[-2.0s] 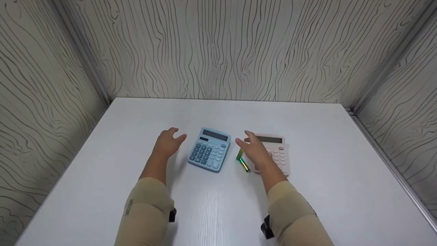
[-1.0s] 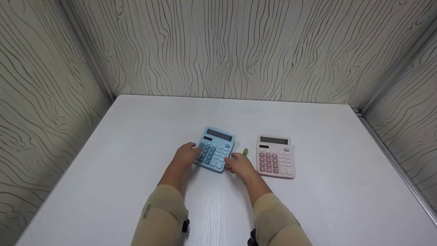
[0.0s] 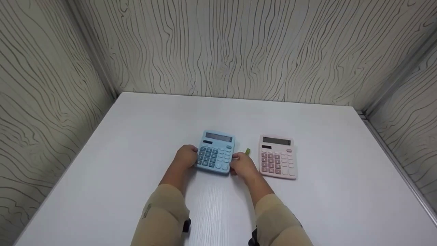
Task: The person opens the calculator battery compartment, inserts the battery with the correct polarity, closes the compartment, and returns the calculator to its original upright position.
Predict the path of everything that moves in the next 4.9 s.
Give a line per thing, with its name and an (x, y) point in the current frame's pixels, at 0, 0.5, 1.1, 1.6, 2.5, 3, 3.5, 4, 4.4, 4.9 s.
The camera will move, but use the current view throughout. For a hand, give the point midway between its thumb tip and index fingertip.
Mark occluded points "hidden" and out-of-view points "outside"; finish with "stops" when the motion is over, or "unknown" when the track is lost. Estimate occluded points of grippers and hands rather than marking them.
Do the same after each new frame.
light blue calculator: (216, 152) (219, 147) (228, 140) (237, 133) (232, 133) (230, 131) (233, 129) (240, 134) (243, 137) (243, 138)
left hand: (201, 158) (206, 153) (215, 148) (221, 139) (236, 142) (234, 140) (239, 134) (243, 136) (245, 138) (240, 134)
right hand: (236, 165) (241, 160) (249, 153) (259, 146) (248, 149) (243, 148) (255, 138) (259, 138) stops

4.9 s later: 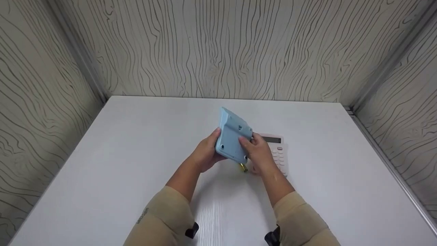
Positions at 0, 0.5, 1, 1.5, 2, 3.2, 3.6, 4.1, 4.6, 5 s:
light blue calculator: (234, 137) (233, 142) (225, 153) (217, 166) (216, 174) stops
light blue battery cover: (240, 124) (236, 127) (226, 140) (218, 153) (214, 161) (213, 163) stops
left hand: (230, 134) (226, 138) (216, 151) (207, 167) (204, 177) stops
right hand: (248, 139) (249, 141) (242, 153) (235, 165) (233, 172) (230, 174) (225, 164) (217, 168) stops

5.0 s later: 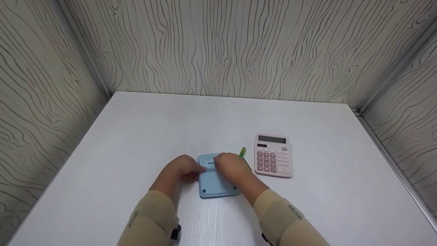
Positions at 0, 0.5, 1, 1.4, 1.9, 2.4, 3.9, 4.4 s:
light blue battery cover: (214, 160) (214, 157) (218, 154) (232, 157) (244, 172) (246, 182) stops
right hand: (221, 168) (222, 167) (227, 163) (240, 166) (251, 180) (255, 190) (248, 170) (248, 171)

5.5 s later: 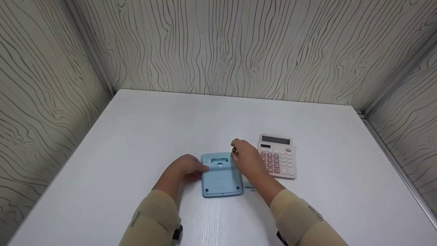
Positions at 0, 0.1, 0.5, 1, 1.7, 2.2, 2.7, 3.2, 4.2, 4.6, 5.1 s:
green and gold battery: (235, 150) (231, 152) (225, 152) (222, 149) (216, 156) (215, 159) (214, 160) (214, 161) (217, 161) stops
right hand: (236, 156) (234, 157) (226, 157) (223, 156) (218, 162) (218, 165) (218, 168) (220, 169) (221, 166) (232, 164) (248, 180)

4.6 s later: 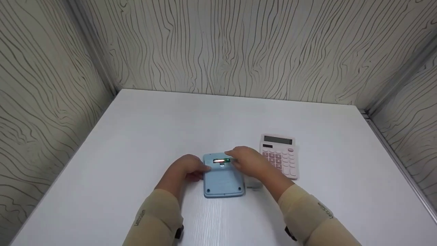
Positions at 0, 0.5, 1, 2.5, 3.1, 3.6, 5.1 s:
light blue battery cover: (253, 185) (253, 185) (251, 185) (244, 164) (224, 156) (218, 157) (218, 162)
right hand: (234, 164) (249, 180) (256, 194) (252, 172) (233, 164) (228, 166) (228, 171)

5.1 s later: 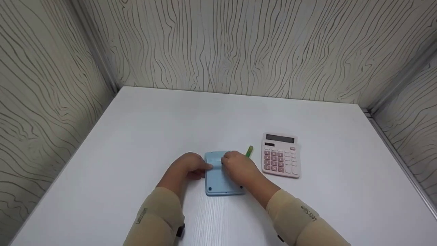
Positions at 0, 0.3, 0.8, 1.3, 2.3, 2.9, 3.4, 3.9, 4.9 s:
light blue calculator: (225, 174) (225, 174) (225, 174) (225, 174) (225, 171) (224, 162) (223, 155) (221, 154) (226, 153)
light blue battery cover: (220, 160) (220, 160) (223, 159) (223, 159) (224, 157) (224, 148) (223, 140) (216, 140) hidden
left hand: (215, 173) (215, 173) (215, 173) (215, 173) (215, 171) (215, 161) (219, 149) (220, 147) (229, 145)
right hand: (230, 169) (230, 169) (235, 168) (241, 167) (244, 167) (245, 158) (239, 152) (233, 150) (240, 144)

